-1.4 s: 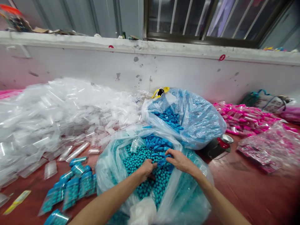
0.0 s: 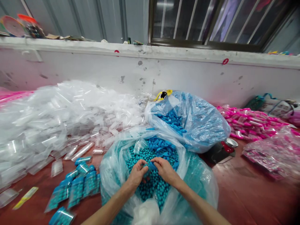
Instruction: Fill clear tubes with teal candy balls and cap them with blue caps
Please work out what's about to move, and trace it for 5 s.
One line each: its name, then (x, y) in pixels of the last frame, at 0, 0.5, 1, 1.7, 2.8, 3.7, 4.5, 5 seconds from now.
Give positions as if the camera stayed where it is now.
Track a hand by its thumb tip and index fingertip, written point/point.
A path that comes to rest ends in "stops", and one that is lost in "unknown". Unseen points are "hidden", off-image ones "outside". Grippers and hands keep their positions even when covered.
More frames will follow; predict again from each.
clear plastic tube: (147, 171) (147, 171) (147, 170) (149, 170) (146, 168) (146, 173) (147, 174) (147, 177)
blue plastic cap: (151, 166) (150, 164) (149, 163) (150, 163) (146, 161) (148, 166) stops
left hand: (151, 165)/(147, 166) (151, 167)/(149, 166) (151, 165)/(150, 163) (152, 167)/(150, 159) (151, 166)/(146, 156) (149, 167)/(148, 160) (150, 171)/(147, 161) (150, 168)/(149, 163)
right hand: (155, 162)/(149, 163) (153, 165)/(149, 163) (153, 163)/(148, 160) (154, 162)/(149, 161) (149, 165)/(148, 153) (154, 162)/(152, 156) (151, 165)/(146, 161) (143, 185)/(146, 160)

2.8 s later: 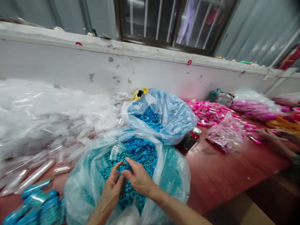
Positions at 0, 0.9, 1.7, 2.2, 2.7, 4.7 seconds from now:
clear plastic tube: (124, 174) (127, 178) (127, 179) (128, 182) (129, 184) hidden
blue plastic cap: (125, 166) (128, 170) (128, 171) (127, 170) (128, 173) hidden
left hand: (126, 171)/(123, 162) (124, 174)/(124, 166) (125, 177)/(123, 167) (125, 175)/(125, 168) (126, 175)/(127, 172) (159, 166)/(158, 162)
right hand: (124, 172)/(124, 158) (129, 166)/(128, 160) (126, 171)/(122, 167) (120, 194)/(122, 167) (117, 197)/(121, 169) (181, 165)/(181, 160)

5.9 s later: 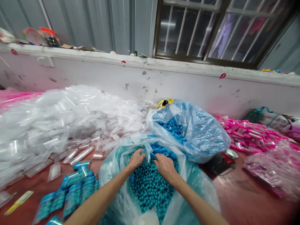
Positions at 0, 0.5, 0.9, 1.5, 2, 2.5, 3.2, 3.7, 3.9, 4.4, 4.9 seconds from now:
clear plastic tube: (142, 154) (145, 157) (151, 178) (143, 155) (129, 157) hidden hidden (155, 178) (154, 177) (158, 176) (154, 177)
blue plastic cap: hidden hidden hidden hidden hidden hidden (160, 158) (163, 169) (161, 168) (165, 167) (159, 169)
left hand: (144, 156)/(145, 153) (142, 163)/(146, 150) (146, 179)/(150, 177) (144, 165)/(146, 153) (133, 153)/(134, 152) (134, 184)/(136, 178) (151, 188)/(151, 187) (158, 174)/(158, 177) (156, 174)/(156, 177) (163, 172)/(161, 174) (159, 173)/(159, 173)
right hand: (155, 162)/(154, 160) (149, 157)/(148, 156) (152, 176)/(150, 172) (165, 168)/(165, 165) (137, 168)/(135, 164) (135, 170)/(135, 169) (158, 162)/(158, 159) (165, 172)/(162, 168) (165, 169)/(160, 168) (168, 169)/(166, 167) (164, 173)/(158, 166)

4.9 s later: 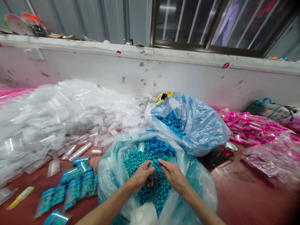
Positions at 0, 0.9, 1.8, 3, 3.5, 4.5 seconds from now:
clear plastic tube: (152, 171) (152, 175) (151, 175) (151, 176) (148, 177) (139, 177)
blue plastic cap: (157, 163) (156, 170) (154, 167) (154, 170) (150, 167) (140, 169)
left hand: (157, 167)/(157, 167) (154, 177)/(154, 166) (153, 173)/(154, 165) (154, 173)/(153, 168) (151, 170)/(149, 166) (141, 172)/(142, 165)
right hand: (162, 167)/(156, 160) (164, 171)/(158, 172) (159, 168)/(153, 167) (157, 175)/(156, 170) (147, 195)/(151, 162) (148, 189)/(148, 162)

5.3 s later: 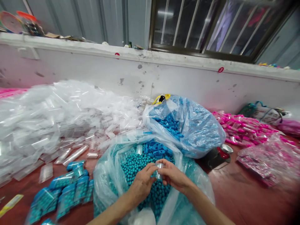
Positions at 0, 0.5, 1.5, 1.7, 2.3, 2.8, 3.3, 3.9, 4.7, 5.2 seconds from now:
clear plastic tube: (159, 171) (148, 175) (152, 173) (158, 169) (153, 170) (151, 173) (149, 176) (148, 176) (147, 178) (144, 178)
blue plastic cap: hidden hidden (161, 158) (163, 157) (156, 161) (152, 165) (151, 168) (149, 169) (147, 168) (143, 167)
left hand: (155, 179)/(161, 172) (145, 180)/(149, 178) (159, 169)/(156, 169) (165, 167)/(163, 165) (157, 166)/(154, 165) (155, 169)/(153, 164) (153, 170)/(151, 163) (152, 171)/(150, 165) (151, 170)/(151, 164) (147, 172)/(149, 169)
right hand: (158, 170)/(156, 166) (152, 170)/(149, 172) (163, 160)/(159, 156) (165, 159)/(162, 155) (160, 163)/(154, 158) (157, 166)/(151, 163) (155, 169)/(149, 168) (157, 172)/(152, 164) (145, 189)/(146, 161) (140, 194)/(143, 162)

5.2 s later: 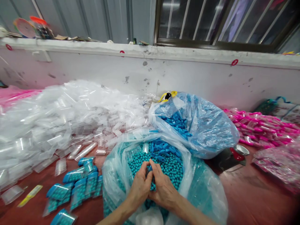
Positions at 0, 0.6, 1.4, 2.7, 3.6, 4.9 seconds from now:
clear plastic tube: (150, 177) (83, 176) stops
blue plastic cap: (150, 166) (88, 169) stops
clear plastic tube: hidden hidden hidden (151, 166) (149, 172) (147, 172)
blue plastic cap: hidden hidden hidden (163, 156) (162, 163) (151, 163)
left hand: (153, 172)/(155, 168) (131, 156)/(134, 153) unknown
right hand: (147, 193)/(149, 161) (152, 185)/(147, 176) (162, 159)/(159, 156) (162, 159)/(159, 158) (165, 170)/(160, 166) (158, 166)/(153, 158)

